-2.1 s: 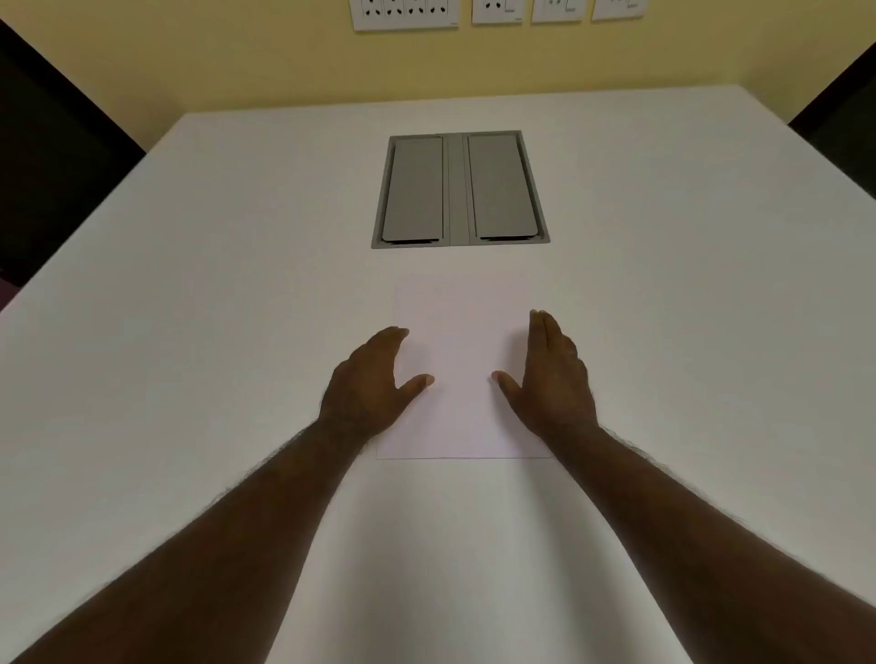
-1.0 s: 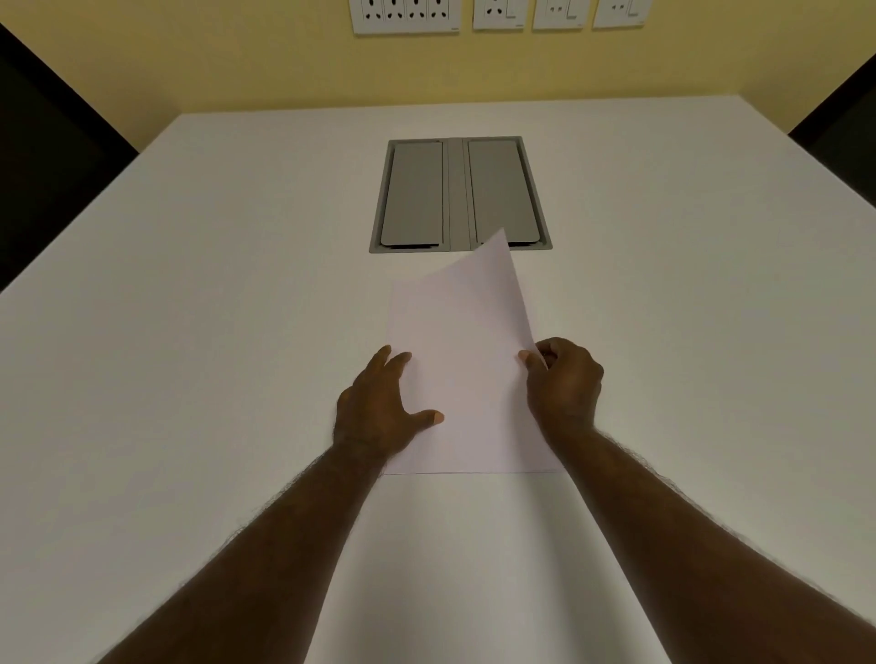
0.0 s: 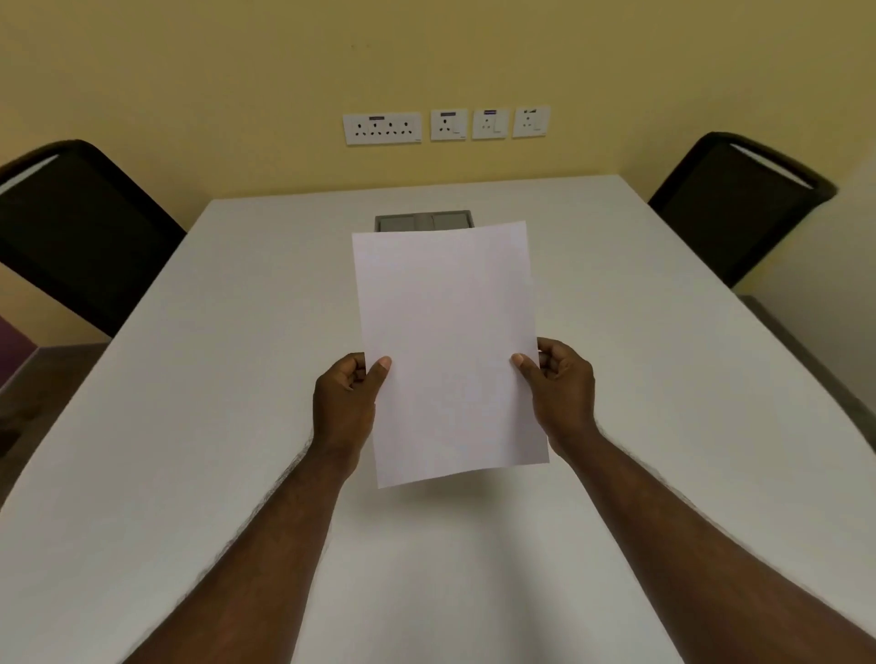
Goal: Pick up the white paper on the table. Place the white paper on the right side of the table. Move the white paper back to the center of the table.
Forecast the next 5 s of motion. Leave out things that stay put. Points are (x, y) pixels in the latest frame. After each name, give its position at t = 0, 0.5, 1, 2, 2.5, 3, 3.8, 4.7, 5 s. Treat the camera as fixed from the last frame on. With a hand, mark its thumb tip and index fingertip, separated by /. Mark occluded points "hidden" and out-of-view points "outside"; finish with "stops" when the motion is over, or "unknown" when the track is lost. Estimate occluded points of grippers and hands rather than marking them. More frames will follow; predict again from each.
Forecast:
white paper sheet: (449, 353) (632, 435) (743, 524) (733, 544) (743, 537) (721, 523) stops
left hand: (390, 361)/(379, 386) (560, 439)/(546, 457) (721, 569)/(682, 495) (755, 589)/(699, 541) (769, 597)/(706, 535) (739, 551)/(677, 492) (402, 409)/(364, 357) (414, 368)/(391, 339) (423, 389)/(393, 352)
right hand: (520, 359)/(527, 345) (715, 433)/(735, 395) (786, 484)/(777, 470) (748, 550)/(735, 480) (754, 543)/(735, 470) (722, 500)/(723, 439) (508, 398)/(534, 346) (456, 365)/(478, 338) (444, 378)/(478, 349)

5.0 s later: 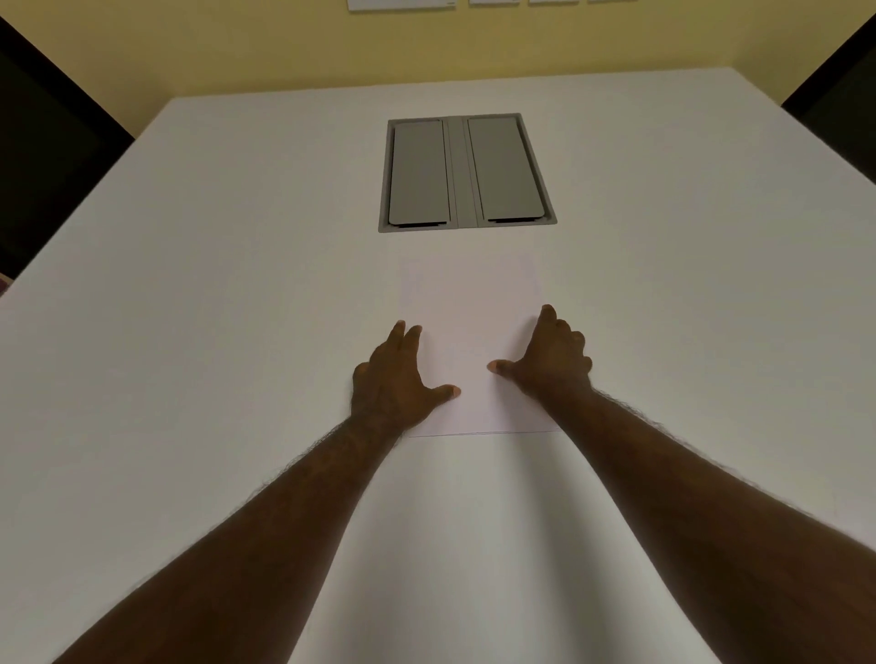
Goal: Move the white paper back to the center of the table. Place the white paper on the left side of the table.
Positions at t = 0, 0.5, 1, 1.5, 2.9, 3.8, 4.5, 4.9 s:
white paper sheet: (474, 341) (474, 342) (475, 340) (474, 340) (340, 497) (215, 629) (222, 621) (239, 614)
left hand: (455, 381)/(410, 319) (454, 390)/(410, 331) (454, 388)/(410, 334) (454, 388)/(410, 335) outside outside outside/(8, 633) outside/(1, 655)
right hand: (489, 363)/(544, 318) (517, 340)/(551, 319) (553, 328)/(549, 311) (548, 329)/(543, 323) outside/(462, 628) outside outside outside

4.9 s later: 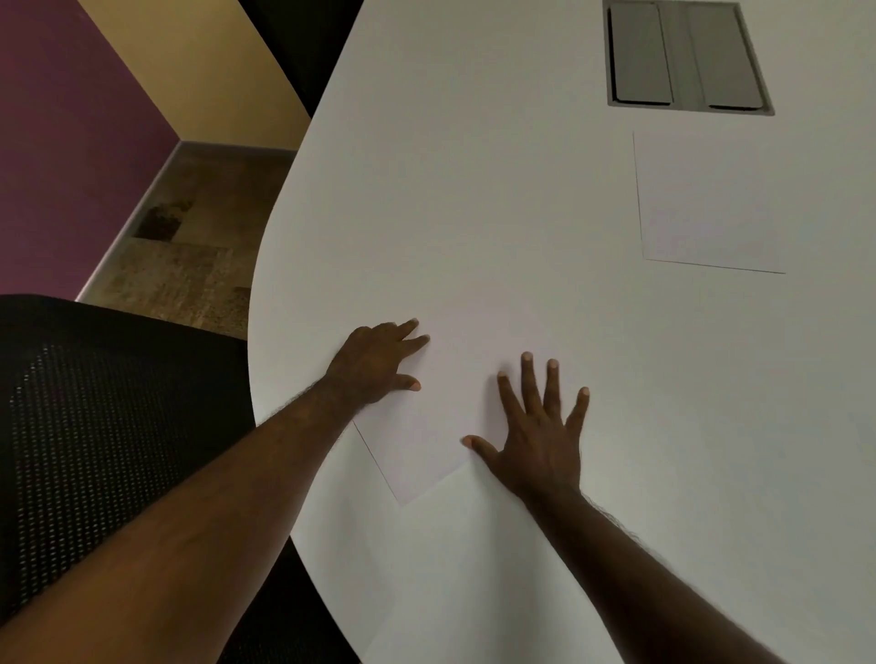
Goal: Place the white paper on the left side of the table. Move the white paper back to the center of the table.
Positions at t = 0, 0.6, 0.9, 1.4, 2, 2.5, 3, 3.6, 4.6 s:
white paper sheet: (454, 386) (454, 391) (452, 392) (434, 405) (434, 405) hidden hidden hidden hidden
white paper sheet: (705, 200) (705, 200) (705, 200) (705, 200) (705, 200) (705, 200) (705, 200) (703, 203) (775, 148)
left hand: (422, 380)/(426, 326) (419, 412)/(410, 341) (419, 414)/(410, 341) (492, 284)/(457, 225) (719, 210)/(686, 151) (759, 202)/(715, 152) (713, 200)/(668, 162) (716, 221)/(673, 187) (739, 126)/(686, 113)
right hand: (465, 435)/(506, 370) (447, 434)/(492, 381) (447, 437)/(492, 386) (632, 318)/(695, 265) (849, 221)/outside (799, 210)/(846, 164) (750, 209)/(792, 174) (744, 207)/(789, 178) (865, 163)/(867, 153)

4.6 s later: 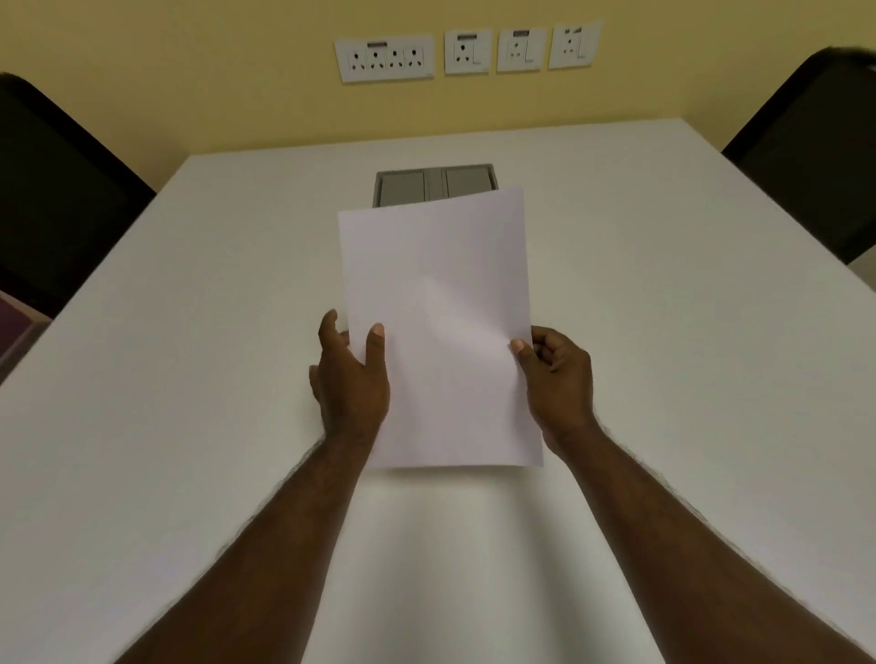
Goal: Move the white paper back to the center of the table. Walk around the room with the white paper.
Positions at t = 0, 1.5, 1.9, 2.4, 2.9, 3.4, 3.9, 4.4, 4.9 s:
white paper sheet: (441, 331) hidden hidden hidden hidden outside outside outside outside

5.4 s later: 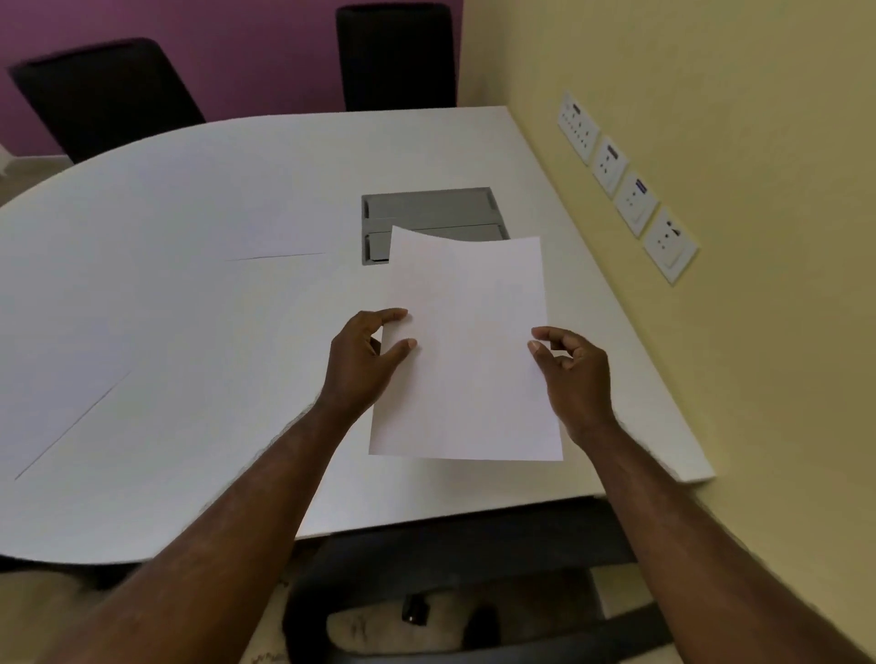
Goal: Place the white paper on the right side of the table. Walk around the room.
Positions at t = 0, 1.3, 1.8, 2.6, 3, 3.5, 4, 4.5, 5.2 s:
white paper sheet: (467, 346) (457, 379) (459, 391) stops
left hand: (408, 339)/(404, 313) (431, 408)/(414, 374) (434, 394)/(410, 358) (130, 371)/(51, 318) outside unknown
right hand: (532, 345)/(532, 335) (493, 389)/(500, 369) (495, 373)/(509, 350) (263, 300)/(251, 246) outside outside outside outside outside

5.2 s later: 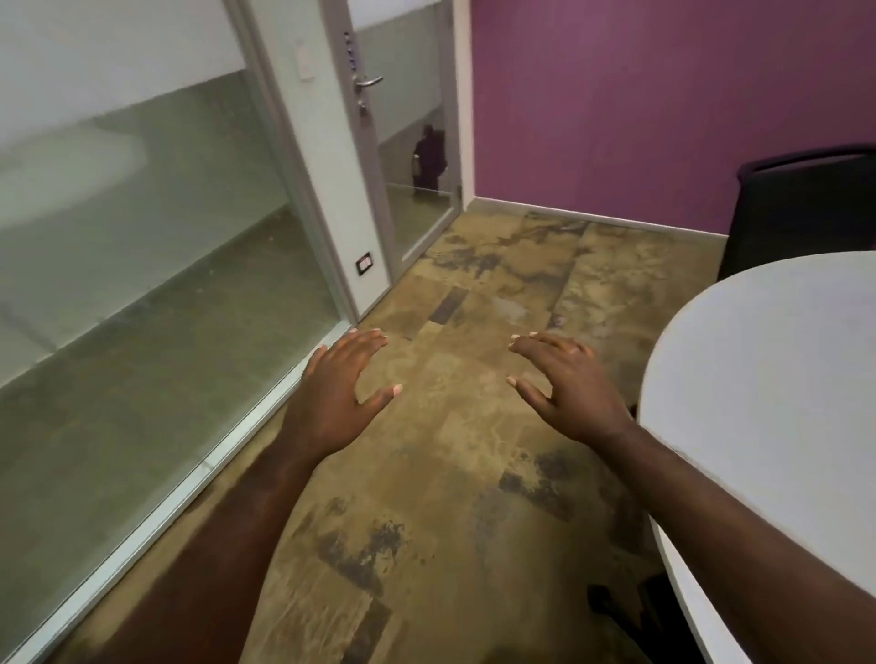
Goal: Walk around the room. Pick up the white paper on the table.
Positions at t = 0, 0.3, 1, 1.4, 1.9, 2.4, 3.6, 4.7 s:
left hand: (396, 384)/(385, 338) (496, 287)/(499, 253) (743, 247)/(774, 225) outside outside outside outside outside
right hand: (514, 380)/(512, 348) (579, 316)/(586, 293) (790, 302)/(817, 293) outside outside outside outside outside

